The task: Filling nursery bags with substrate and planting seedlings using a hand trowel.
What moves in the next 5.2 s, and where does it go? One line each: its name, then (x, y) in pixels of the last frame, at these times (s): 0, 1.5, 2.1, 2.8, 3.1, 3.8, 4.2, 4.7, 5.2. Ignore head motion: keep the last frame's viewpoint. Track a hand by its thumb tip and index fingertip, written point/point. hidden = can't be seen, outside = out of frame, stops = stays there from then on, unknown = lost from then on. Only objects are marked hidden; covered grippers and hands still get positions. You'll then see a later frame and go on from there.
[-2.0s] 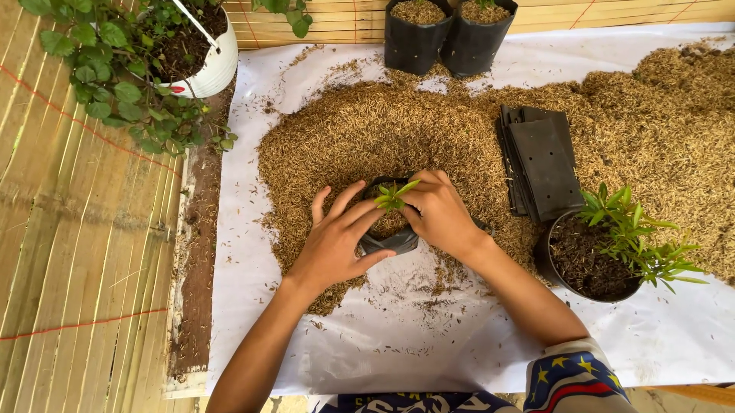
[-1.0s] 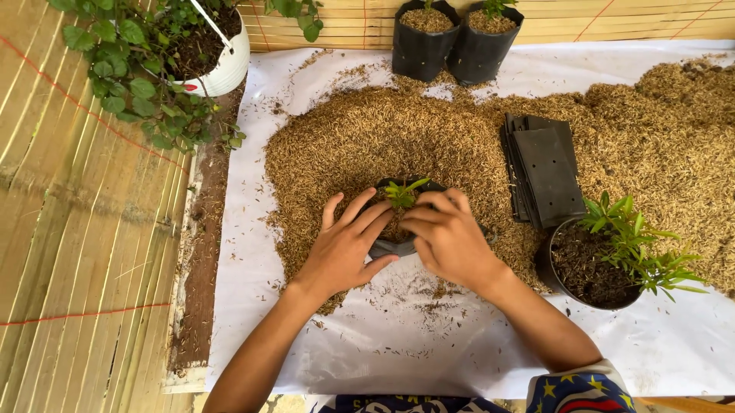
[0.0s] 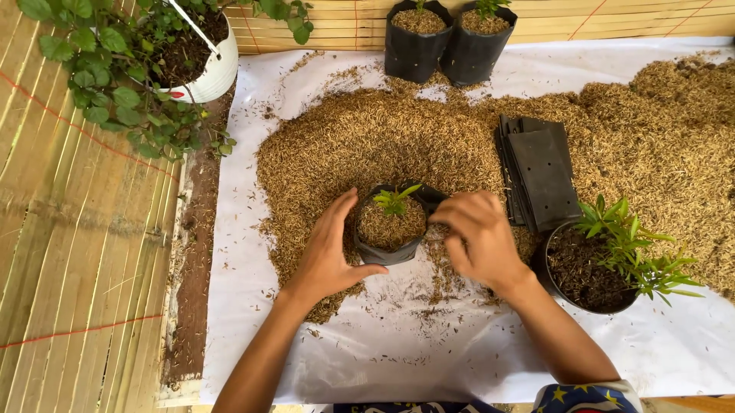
black hand trowel: (432, 200) (414, 183) (424, 165) (425, 200) (413, 205) stops
left hand: (394, 271)/(359, 196) (395, 216)/(389, 218) (384, 224)/(387, 219) (384, 218)/(392, 207) (377, 216)/(379, 203) (378, 260)/(371, 238) (393, 264)/(382, 218) (394, 262)/(380, 215) (389, 263)/(381, 226)
right hand: (456, 232)/(433, 223) (431, 198)/(425, 185) (460, 179)/(462, 165) (447, 214)/(439, 202) (386, 230)/(399, 206) (400, 253)/(407, 233) (398, 240)/(407, 218) (397, 234)/(406, 220) (397, 251)/(397, 242)

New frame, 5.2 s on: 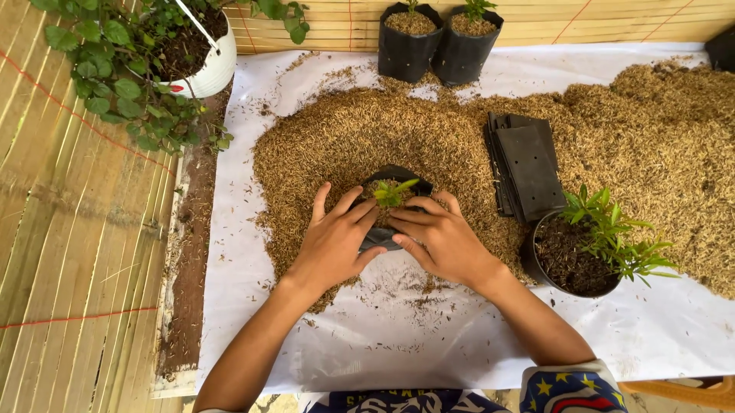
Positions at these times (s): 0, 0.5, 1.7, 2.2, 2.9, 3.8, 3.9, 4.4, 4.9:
black hand trowel: (416, 184) (416, 184) (381, 163) (376, 148) (431, 178) (420, 182) stops
left hand: (384, 250)/(376, 215) (375, 240)/(365, 218) (320, 200)/(284, 170) (321, 200)/(283, 170) (353, 220)/(327, 171) (393, 261)/(384, 221) (392, 255)/(380, 215) (396, 250)/(381, 208) (385, 240)/(394, 231)
right hand: (392, 237)/(392, 229) (423, 208)/(417, 194) (421, 171)/(411, 164) (425, 157)/(414, 146) (477, 202)/(469, 187) (416, 240)/(394, 224) (413, 235)/(398, 221) (407, 212)/(404, 205) (417, 230)/(411, 223)

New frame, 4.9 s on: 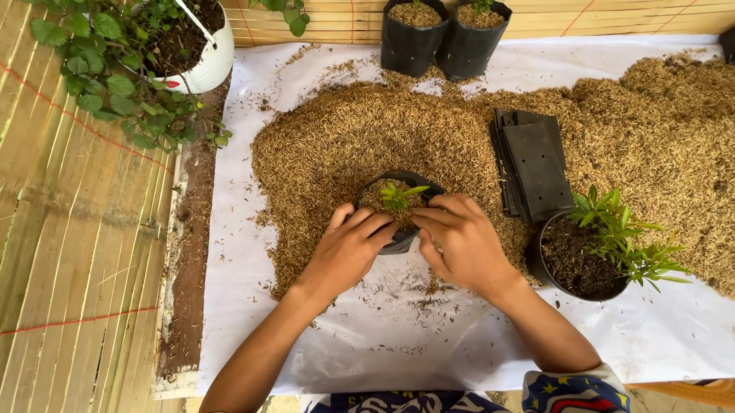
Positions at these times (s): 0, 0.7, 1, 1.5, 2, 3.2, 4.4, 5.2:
black hand trowel: (427, 189) (427, 189) (438, 198) (404, 169) (384, 154) hidden (432, 199) (445, 184)
left hand: (388, 241)/(397, 232) (384, 248)/(371, 214) (371, 241)/(375, 234) (383, 266)/(353, 204) (380, 261)/(353, 197) (400, 243)/(383, 192) (388, 263)/(355, 187) (398, 260)/(358, 196)
right hand: (421, 232)/(414, 224) (453, 206)/(444, 195) (451, 229)/(455, 218) (433, 190)/(420, 173) (426, 159)/(421, 150) (413, 197)/(391, 189) (447, 227)/(449, 215) (412, 212)/(415, 195)

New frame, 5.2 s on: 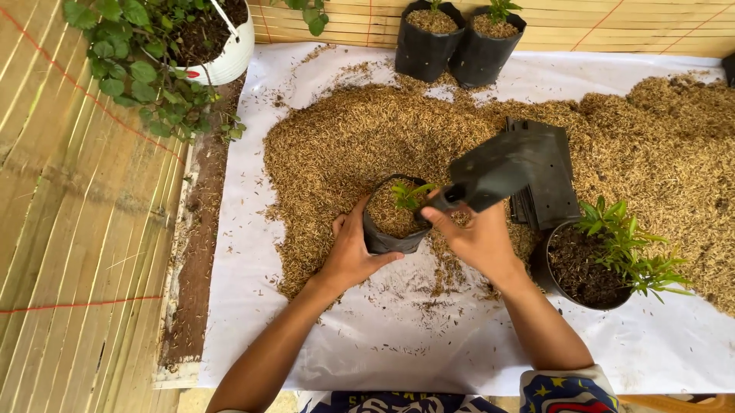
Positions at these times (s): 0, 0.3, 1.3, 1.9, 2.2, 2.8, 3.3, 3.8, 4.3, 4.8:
black hand trowel: (473, 181) (484, 168) (393, 163) (475, 218) (474, 203) (486, 164) (436, 148) (415, 146) (471, 155) (477, 195)
right hand: (425, 213)/(429, 196) (434, 191)/(439, 179) (371, 203)/(376, 187) (415, 227)/(417, 209) (425, 217)/(424, 204) (433, 186)/(438, 173) (404, 180)/(402, 165) (384, 190)/(385, 183) (421, 187)/(420, 178) (423, 214)/(422, 203)

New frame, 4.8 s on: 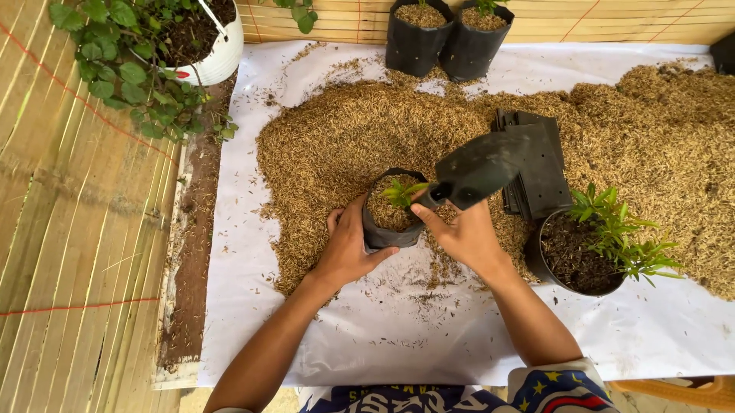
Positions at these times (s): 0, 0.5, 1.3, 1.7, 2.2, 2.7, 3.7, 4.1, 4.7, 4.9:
black nursery bag with seedling: (395, 210) (404, 219) (419, 250) (386, 205) (388, 204) (386, 206) (388, 205) (396, 201) (362, 84) (348, 37)
black hand trowel: (463, 179) (454, 183) (384, 169) (432, 148) (435, 185) (424, 172) (424, 172) (424, 172) (447, 171) (445, 165)
left hand: (401, 252)/(370, 196) (407, 265)/(381, 197) (408, 292)/(401, 226) (382, 247)/(356, 188) (395, 242)/(380, 180) (396, 251)/(378, 199) (390, 247)/(348, 182) (402, 238)/(367, 167) (375, 127)/(324, 58) (367, 76)/(314, 13)
right hand: (416, 205)/(414, 194) (477, 211)/(485, 202) (415, 179)/(412, 184) (467, 160)/(459, 144) (452, 210)/(452, 202) (427, 216)/(402, 204) (444, 228)/(426, 211) (440, 237)/(426, 235) (443, 236)/(432, 236) (443, 236)/(432, 233)

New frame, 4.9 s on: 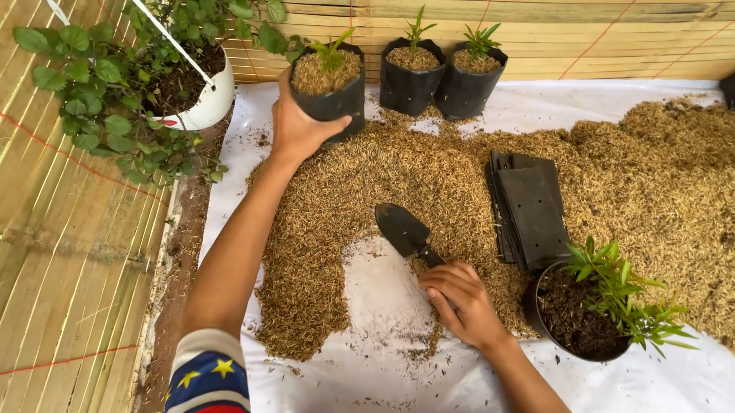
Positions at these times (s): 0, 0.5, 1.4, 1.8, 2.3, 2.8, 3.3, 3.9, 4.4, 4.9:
black nursery bag with seedling: (328, 89) (349, 81) (361, 75) (359, 82) stops
black hand trowel: (413, 239) (412, 223) (417, 219) (416, 235) (409, 247) (408, 248) (414, 252) stops
flat empty black nursery bag: (534, 215) (534, 215) (534, 215) (534, 215) (534, 215) (534, 215) (533, 204) (544, 201) (417, 239) (388, 271)
left hand: (351, 124)/(297, 65) (366, 106)/(318, 66) (357, 116)/(342, 79) (319, 133)/(308, 121) (245, 163)/(257, 150) (245, 257)/(259, 213) (265, 256)/(270, 212) (265, 251)/(279, 217) (309, 267)/(323, 238) (367, 316)/(369, 278)
right hand: (429, 291)/(418, 286) (432, 284)/(422, 280) (432, 288)/(424, 284) (431, 294)/(422, 291) (431, 286)/(421, 285) (428, 281)/(425, 262) (491, 236)/(512, 222) (497, 232)/(521, 224) (455, 267)/(430, 273) (398, 300)/(400, 276)

